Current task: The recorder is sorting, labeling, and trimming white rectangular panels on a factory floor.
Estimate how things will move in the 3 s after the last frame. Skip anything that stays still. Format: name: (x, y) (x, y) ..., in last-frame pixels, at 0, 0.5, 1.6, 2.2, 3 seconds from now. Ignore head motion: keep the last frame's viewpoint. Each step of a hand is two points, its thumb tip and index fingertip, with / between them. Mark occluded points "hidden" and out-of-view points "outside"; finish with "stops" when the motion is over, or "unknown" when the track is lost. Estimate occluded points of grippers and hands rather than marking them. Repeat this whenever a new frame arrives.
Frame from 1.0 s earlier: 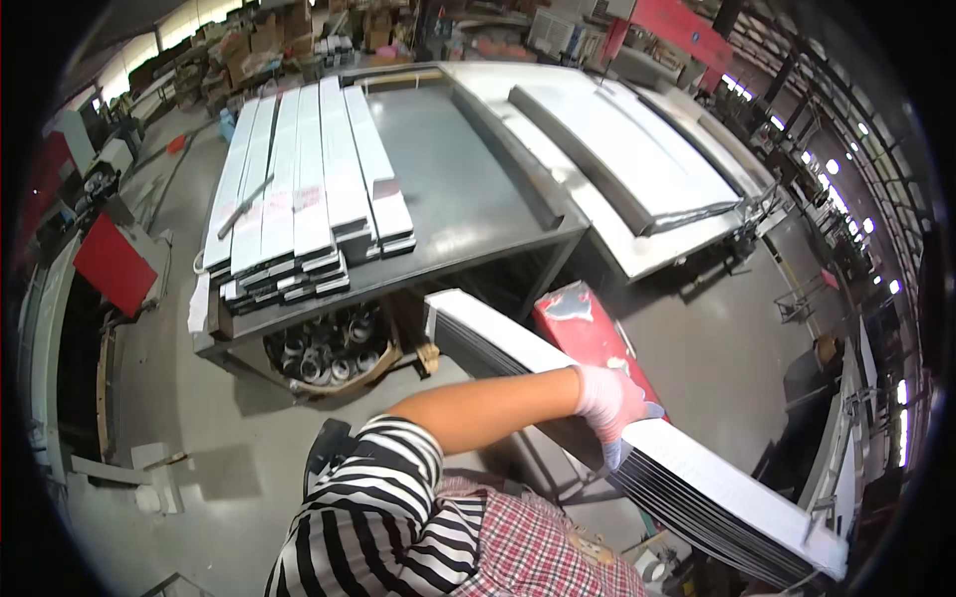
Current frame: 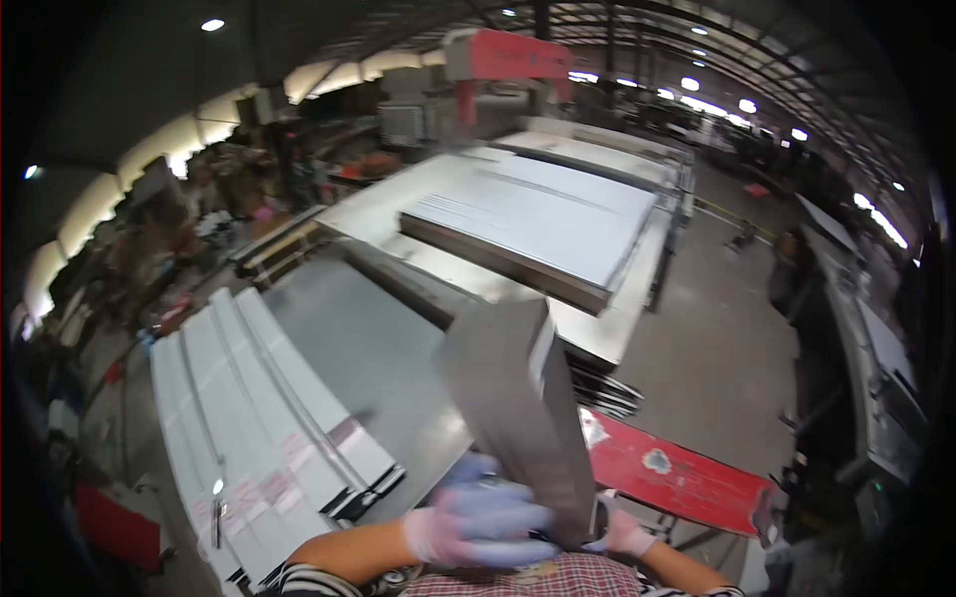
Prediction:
bundle of long white panels: (515, 410) (513, 425) (283, 371) (286, 354) (286, 354)
slim metal utility knife: (217, 512) (217, 512) (217, 512) (186, 546) (220, 575)
left hand: (524, 547)/(551, 542) (488, 456)/(512, 394) (231, 423)/(218, 419) (204, 555)/(196, 553) (233, 586)/(232, 580)
right hand: (583, 548)/(591, 497) (593, 540)/(605, 490) (318, 407)/(325, 393) (293, 377)/(290, 359) (229, 587)/(206, 582)

